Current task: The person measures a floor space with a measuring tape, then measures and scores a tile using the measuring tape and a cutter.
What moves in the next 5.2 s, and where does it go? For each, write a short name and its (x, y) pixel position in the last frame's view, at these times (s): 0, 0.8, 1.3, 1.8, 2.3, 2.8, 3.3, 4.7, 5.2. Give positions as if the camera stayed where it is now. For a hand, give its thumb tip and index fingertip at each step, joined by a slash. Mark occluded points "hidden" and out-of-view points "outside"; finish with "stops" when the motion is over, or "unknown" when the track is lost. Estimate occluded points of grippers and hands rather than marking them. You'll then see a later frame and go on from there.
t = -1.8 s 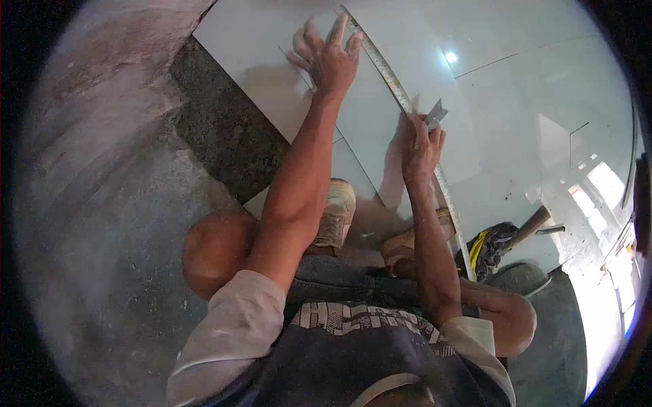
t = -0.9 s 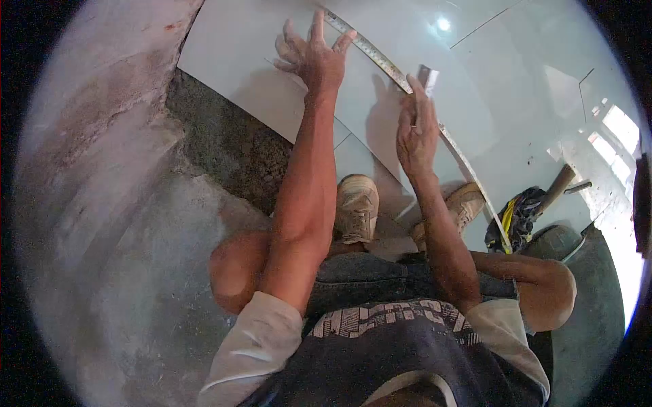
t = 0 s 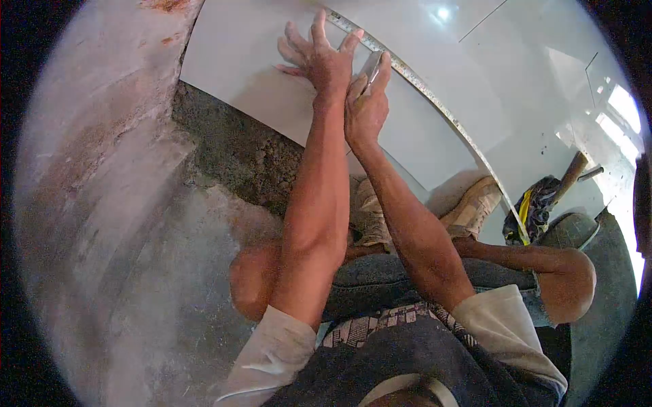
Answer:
small rectangular metal cutter: (373, 73) (366, 71) (365, 71) (364, 73) (362, 72) (360, 71) (359, 72) (365, 72) (365, 72)
left hand: (364, 38)/(321, 15) (356, 37)/(317, 15) (355, 37)/(317, 14) (355, 38)/(315, 14) (352, 38)/(312, 15) (352, 40)/(308, 14) stops
right hand: (359, 76)/(388, 56) (352, 78)/(383, 59) (349, 79)/(383, 61) (349, 80)/(382, 59) (342, 80)/(380, 61) (340, 73)/(380, 58) (343, 75)/(380, 62) (351, 77)/(383, 62) (349, 79)/(383, 63)

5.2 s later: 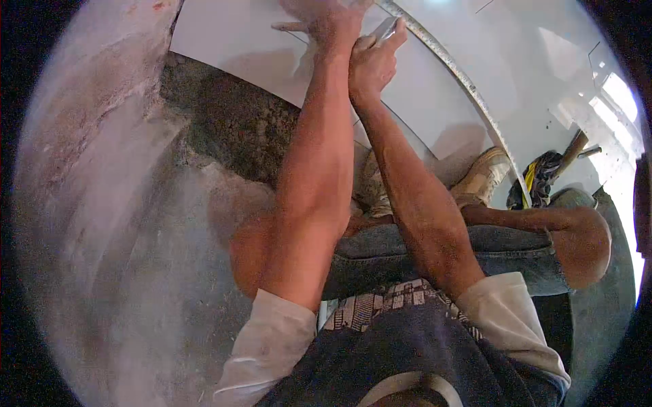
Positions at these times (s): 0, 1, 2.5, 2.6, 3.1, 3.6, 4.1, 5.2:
metal measuring tape strip: (458, 74) (559, 58) (559, 72) (559, 70) (472, 93) (457, 107) (443, 103) (438, 105)
small rectangular metal cutter: (383, 32) (574, 53) (570, 84) (573, 86) (506, 126) (491, 131) (481, 130) (479, 132)
large glossy white tile: (421, 56) (422, 42) (482, 48) (483, 48) (478, 40) stops
right hand: (366, 37)/(403, 24) (557, 53)/(560, 40) (554, 80)/(560, 72) (555, 80)/(563, 72) (489, 130)/(492, 115) (475, 135)/(472, 124) (466, 135)/(463, 126) (460, 135)/(464, 126)

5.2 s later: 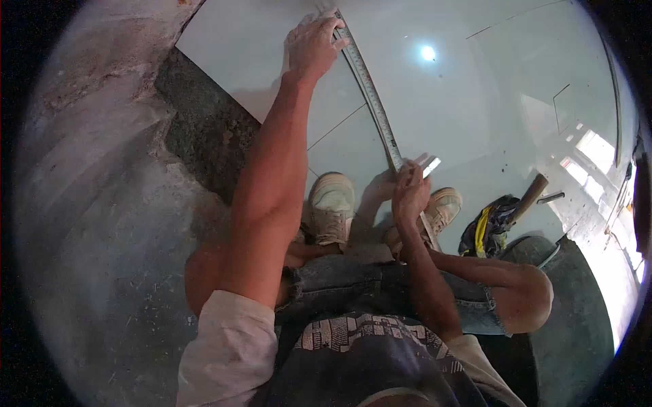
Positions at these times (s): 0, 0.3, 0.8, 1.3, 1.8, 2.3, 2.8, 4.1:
metal measuring tape strip: (387, 137) (385, 133) (386, 123) (384, 113) (382, 114) (381, 109) (379, 110) (385, 120)
small rectangular metal cutter: (427, 168) (423, 116) (351, 76) (346, 93) (397, 104) (381, 98) (381, 101) (341, 72)
left hand: (347, 41)/(340, 25) (347, 41)/(340, 25) (345, 43)/(340, 27) (345, 43)/(339, 16) stops
right hand: (408, 169)/(414, 162) (398, 129)/(405, 108) (337, 80)/(363, 74) (338, 94)/(337, 94) (394, 112)/(403, 105) (382, 111)/(388, 100) (377, 110)/(387, 101) (332, 64)/(331, 72)

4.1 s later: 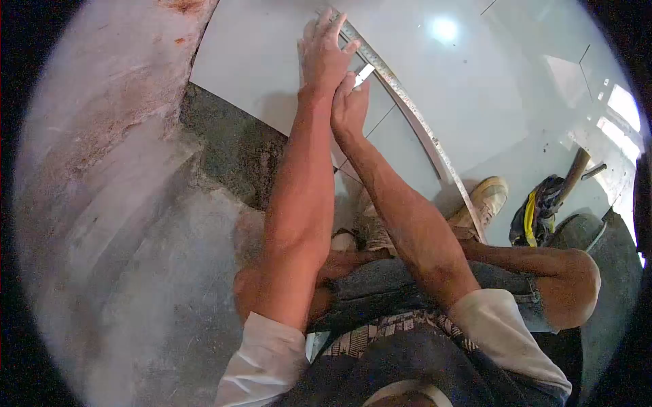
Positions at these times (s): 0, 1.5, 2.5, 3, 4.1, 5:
metal measuring tape strip: (418, 119) (414, 114) (413, 111) (410, 109) (423, 107) (436, 94)
small rectangular metal cutter: (362, 76) (361, 74) (359, 71) (362, 69) (387, 106) (385, 60)
right hand: (350, 71)/(352, 77) (345, 70)/(356, 75) (333, 68)/(352, 71) (337, 68)/(354, 71) (370, 110)/(377, 105) (366, 55)/(377, 63)

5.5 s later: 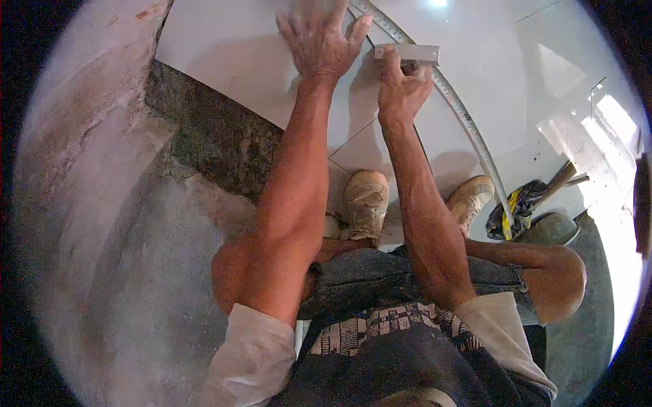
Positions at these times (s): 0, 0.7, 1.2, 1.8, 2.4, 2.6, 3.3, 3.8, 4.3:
metal measuring tape strip: (454, 102) (454, 102) (454, 102) (454, 102) (454, 102) (454, 102) (454, 102) (512, 126) (543, 108)
small rectangular metal cutter: (407, 55) (409, 56) (410, 55) (408, 54) (404, 53) (424, 55) (521, 128) (522, 147) (550, 167)
left hand: (364, 18)/outside (362, 20)/outside (362, 21)/outside (366, 19)/outside (360, 23)/outside (359, 21)/outside (311, 32)/(279, 12) (347, 55)/(309, 34) (317, 64)/(294, 48)
right hand: (389, 46)/(394, 55) (391, 50)/(395, 53) (391, 49)/(394, 56) (390, 48)/(396, 54) (385, 50)/(388, 54) (412, 49)/(412, 49) (499, 140)/(512, 118) (514, 145)/(524, 138) (539, 157)/(550, 155)

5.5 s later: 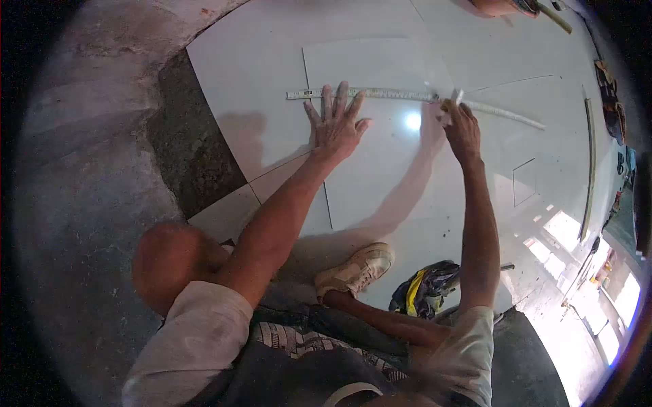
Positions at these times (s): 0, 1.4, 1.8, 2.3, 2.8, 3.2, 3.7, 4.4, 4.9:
metal measuring tape strip: (423, 97) (251, 13) (288, 39) (274, 52) (324, 64) (296, 20) (311, 9) (317, 13) (317, 9)
small rectangular metal cutter: (455, 101) (447, 113) (414, 148) (420, 145) (442, 136) (453, 136) stops
large glossy white tile: (370, 127) (370, 127) (370, 127) (370, 127) (389, 116) (397, 112) stops
left hand: (367, 122)/(361, 93) outside (342, 35)/(335, 39) (324, 44)/(311, 43) (369, 44)/(357, 39) (348, 20)/(339, 19) (364, 17)/(353, 17) (370, 20)/(361, 17) (366, 20)/(362, 14)
right hand: (445, 118)/(448, 102) (438, 105)/(452, 99) (397, 150)/(413, 139) (401, 146)/(421, 134) (424, 134)/(440, 126) (438, 133)/(454, 127) stops

